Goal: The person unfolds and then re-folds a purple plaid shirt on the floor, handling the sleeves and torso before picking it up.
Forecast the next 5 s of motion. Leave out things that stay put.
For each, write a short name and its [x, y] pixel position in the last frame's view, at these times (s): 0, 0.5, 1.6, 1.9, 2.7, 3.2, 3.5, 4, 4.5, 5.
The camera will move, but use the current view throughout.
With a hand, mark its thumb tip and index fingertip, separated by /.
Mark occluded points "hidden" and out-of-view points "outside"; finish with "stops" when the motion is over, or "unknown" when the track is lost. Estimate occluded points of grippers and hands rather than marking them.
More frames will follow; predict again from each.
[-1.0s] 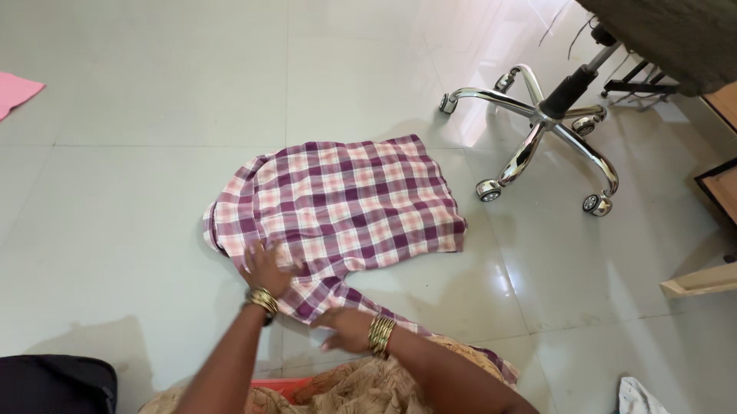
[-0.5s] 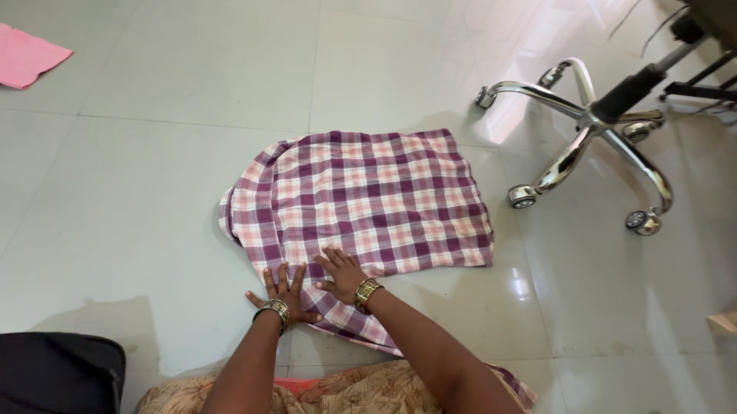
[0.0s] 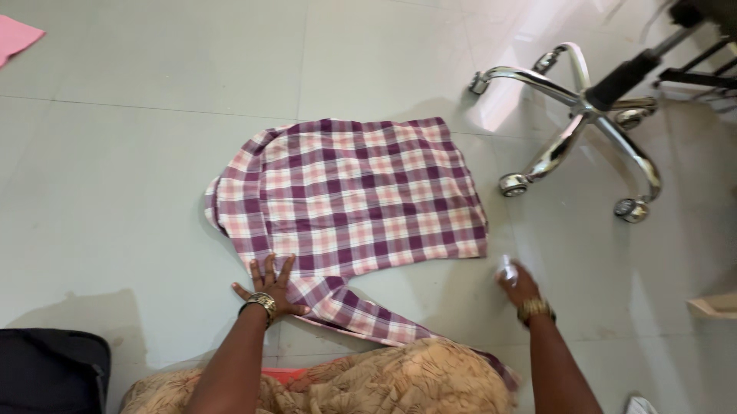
purple plaid shirt: [348, 201] [355, 209] [350, 215] [344, 209] [343, 213] [344, 210] [342, 210] [341, 219] [334, 229] [334, 225]
left hand: [309, 313]/[291, 257] [319, 314]/[301, 275] [287, 282]/[280, 301] [282, 281]/[273, 296] [285, 310]/[276, 306] [277, 294]/[272, 290] [273, 296]/[268, 292] [266, 320]/[256, 302] [306, 302]/[285, 273] [330, 322]/[317, 282]
right hand: [490, 275]/[507, 259] [525, 362]/[528, 350] [569, 229]/[563, 226] [417, 270]/[419, 254] [423, 272]/[421, 268] [352, 280]/[356, 276] [345, 286]/[357, 267] [352, 313]/[358, 276] [370, 280]/[374, 271] [417, 201]/[423, 193]

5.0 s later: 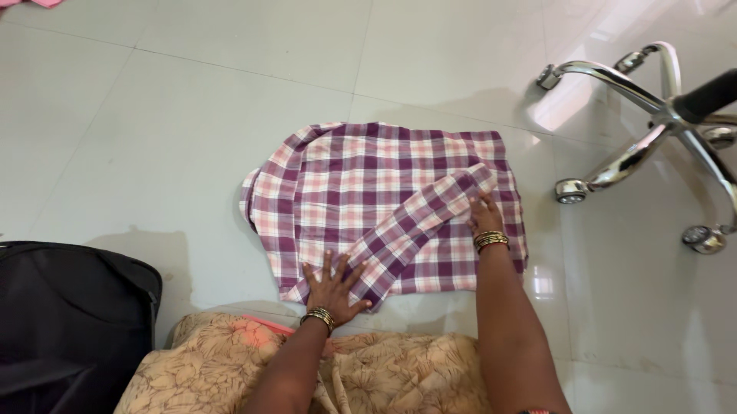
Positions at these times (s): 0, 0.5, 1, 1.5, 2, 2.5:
purple plaid shirt: [385, 212] [379, 211] [382, 215] [391, 246] [400, 245] [392, 245]
left hand: [371, 302]/[363, 262] [372, 305]/[368, 268] [371, 309]/[369, 273] [365, 298]/[356, 265] [360, 298]/[352, 258] [360, 292]/[349, 254]
right hand: [471, 201]/[478, 194] [498, 189]/[514, 167] [448, 231]/[470, 204] [453, 291]/[464, 259] [462, 183]/[465, 162] [443, 245]/[448, 239]

